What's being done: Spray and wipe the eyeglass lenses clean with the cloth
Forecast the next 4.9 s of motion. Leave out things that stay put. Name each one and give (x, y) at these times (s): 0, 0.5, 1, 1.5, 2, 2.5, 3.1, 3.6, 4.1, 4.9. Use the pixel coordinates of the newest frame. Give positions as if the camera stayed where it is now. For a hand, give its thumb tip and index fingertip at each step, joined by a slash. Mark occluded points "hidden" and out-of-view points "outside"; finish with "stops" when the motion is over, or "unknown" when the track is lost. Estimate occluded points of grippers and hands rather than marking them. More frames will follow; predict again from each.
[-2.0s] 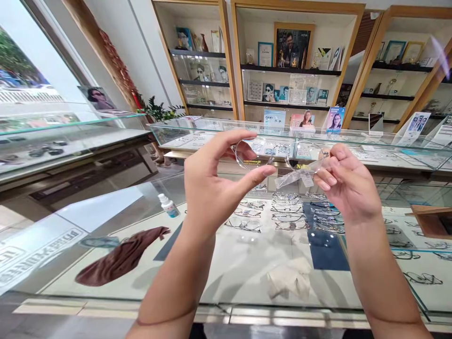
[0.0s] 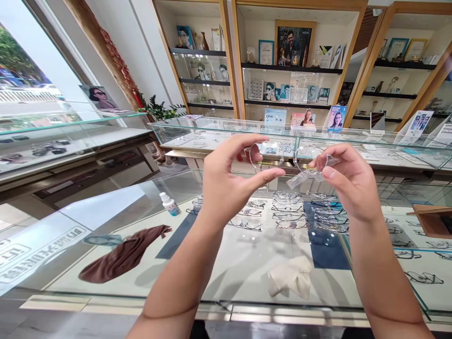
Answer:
thin-framed eyeglasses: (290, 156) (291, 152) (290, 152) (292, 149) (293, 149) (295, 151) (292, 154) (301, 168) (307, 175) (296, 171)
left hand: (288, 174)/(269, 142) (286, 168)/(273, 142) (285, 169)/(270, 135) (281, 162)/(260, 130) (278, 162)/(255, 127) (285, 167)/(262, 131) (281, 171)/(258, 132) (275, 155)/(276, 142) (286, 160)/(292, 163) (236, 189)/(228, 187)
right hand: (320, 168)/(323, 159) (323, 159)/(326, 151) (321, 157)/(322, 145) (325, 160)/(332, 144) (338, 152)/(328, 142) (339, 151)/(319, 146) (329, 150)/(315, 153) (305, 175)/(302, 146) (299, 177)/(291, 165) (296, 176)/(303, 178)

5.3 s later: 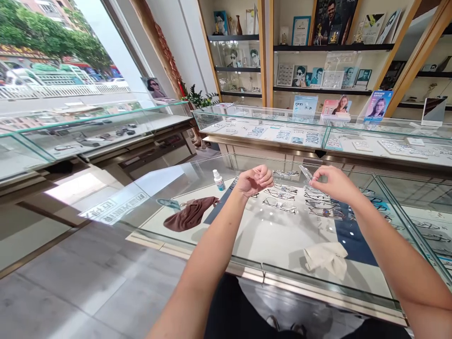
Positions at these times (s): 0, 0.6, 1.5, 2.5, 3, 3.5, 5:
thin-framed eyeglasses: (308, 175) (285, 176) (284, 175) (294, 163) (321, 183) (321, 194) (317, 202)
left hand: (260, 178)/(254, 174) (259, 174)/(253, 172) (254, 161)/(249, 165) (258, 158)/(251, 163) (267, 167)/(259, 170) (291, 194)/(287, 196) (301, 200)/(292, 197)
right hand: (310, 182)/(316, 184) (292, 180)/(294, 181) (288, 172)/(289, 176) (299, 164)/(298, 167) (331, 188)/(330, 191) (324, 198)/(324, 202) (318, 203)/(319, 207)

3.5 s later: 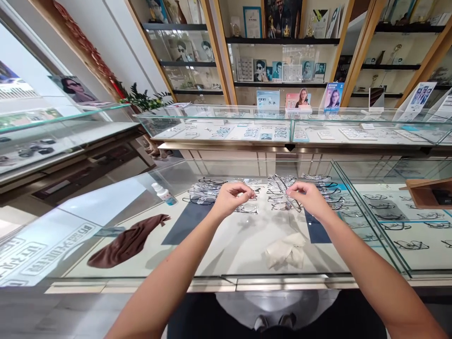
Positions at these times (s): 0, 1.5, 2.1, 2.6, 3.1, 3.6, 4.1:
thin-framed eyeglasses: (284, 187) (280, 197) (276, 197) (268, 203) (265, 210) (264, 201) (289, 184)
left hand: (254, 193)/(251, 196) (263, 197)/(256, 196) (276, 200)/(271, 202) (270, 199)/(264, 205) (266, 202)/(257, 205) (248, 184)/(243, 190) (256, 188)/(249, 180)
right hand: (287, 191)/(288, 195) (281, 197)/(283, 201) (275, 196)/(277, 200) (276, 203)/(269, 205) (273, 207)/(272, 209) (278, 204)/(280, 207) (290, 184)/(291, 188)

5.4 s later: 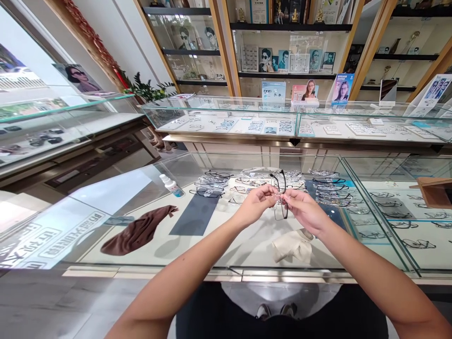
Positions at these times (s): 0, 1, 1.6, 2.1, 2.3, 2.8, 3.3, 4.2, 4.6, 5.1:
thin-framed eyeglasses: (281, 193) (300, 176) (324, 164) (325, 162) (325, 161) (326, 161) (336, 155) (295, 184) (288, 192) (295, 182)
small white spray bottle: (172, 186) (172, 186) (172, 186) (172, 186) (172, 186) (172, 186) (168, 185) (264, 191) (272, 192) (282, 200)
left hand: (284, 196)/(277, 196) (268, 178)/(259, 182) (192, 150)/(173, 148) (158, 170)/(141, 167) (161, 175)/(145, 173) (166, 174)/(150, 172) (181, 175)/(176, 177) (260, 167)/(262, 194) (278, 176)/(271, 201) (290, 192)/(271, 207)
right hand: (283, 195)/(283, 200) (299, 181)/(299, 180) (325, 163)/(325, 166) (324, 160)/(327, 164) (323, 161)/(327, 164) (324, 160)/(328, 164) (335, 156)/(337, 161) (293, 185)/(292, 188) (287, 193)/(286, 197) (297, 184)/(294, 187)

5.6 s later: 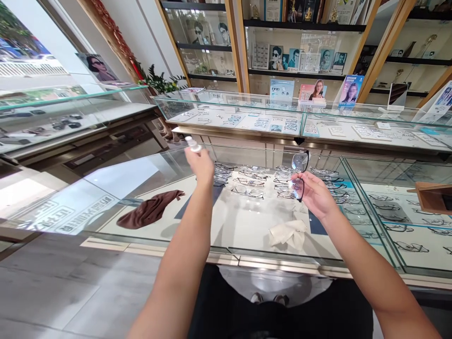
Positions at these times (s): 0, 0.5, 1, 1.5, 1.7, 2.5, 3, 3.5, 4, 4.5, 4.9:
thin-framed eyeglasses: (299, 174) (300, 173) (305, 170) (314, 164) (313, 164) (312, 165) (312, 165) (311, 166) (311, 166) (309, 169) (300, 175)
small white spray bottle: (216, 175) (178, 166) (180, 166) stops
cream cleaning cloth: (288, 234) (288, 234) (288, 234) (288, 234) (288, 234) (288, 234) (288, 230) (289, 226) (288, 226) (284, 190) (282, 187)
right hand: (301, 174)/(300, 177) (302, 172)/(301, 175) (306, 171)/(306, 172) (315, 164)/(312, 167) (315, 164)/(312, 167) (314, 166)/(311, 168) (314, 166)/(311, 169) (312, 167)/(311, 169) (313, 168)/(311, 169) (310, 169)/(307, 171) (302, 173)/(299, 177)

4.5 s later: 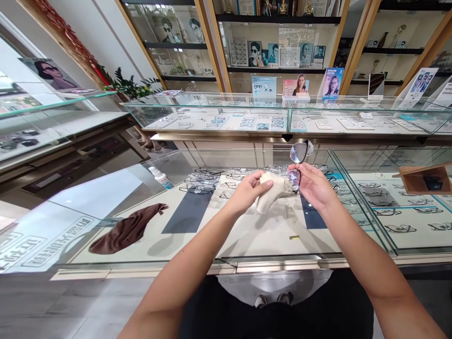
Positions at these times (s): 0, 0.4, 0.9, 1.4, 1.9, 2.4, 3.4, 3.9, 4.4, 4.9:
thin-framed eyeglasses: (297, 165) (290, 172) (290, 173) (282, 176) (299, 108) (292, 115) (293, 115) (287, 116) (294, 113) (276, 134)
cream cleaning cloth: (273, 190) (270, 188) (285, 190) (282, 195) (291, 147) (285, 138) (288, 135) (280, 140) (276, 137) (268, 126)
left hand: (276, 180)/(268, 184) (277, 180)/(262, 184) (280, 194)/(280, 196) (287, 191)/(281, 193) (303, 134)/(292, 146) (287, 121)/(288, 130) (296, 135)/(292, 145) (282, 118)/(283, 131) (266, 109)/(278, 132) (265, 108)/(276, 123)
right hand: (298, 165)/(296, 168) (291, 170)/(289, 174) (288, 173)/(288, 178) (283, 178)/(283, 182) (294, 112)/(292, 122) (286, 118)/(291, 128) (290, 112)/(292, 120) (281, 114)/(282, 124) (290, 112)/(291, 122) (267, 132)/(274, 142)

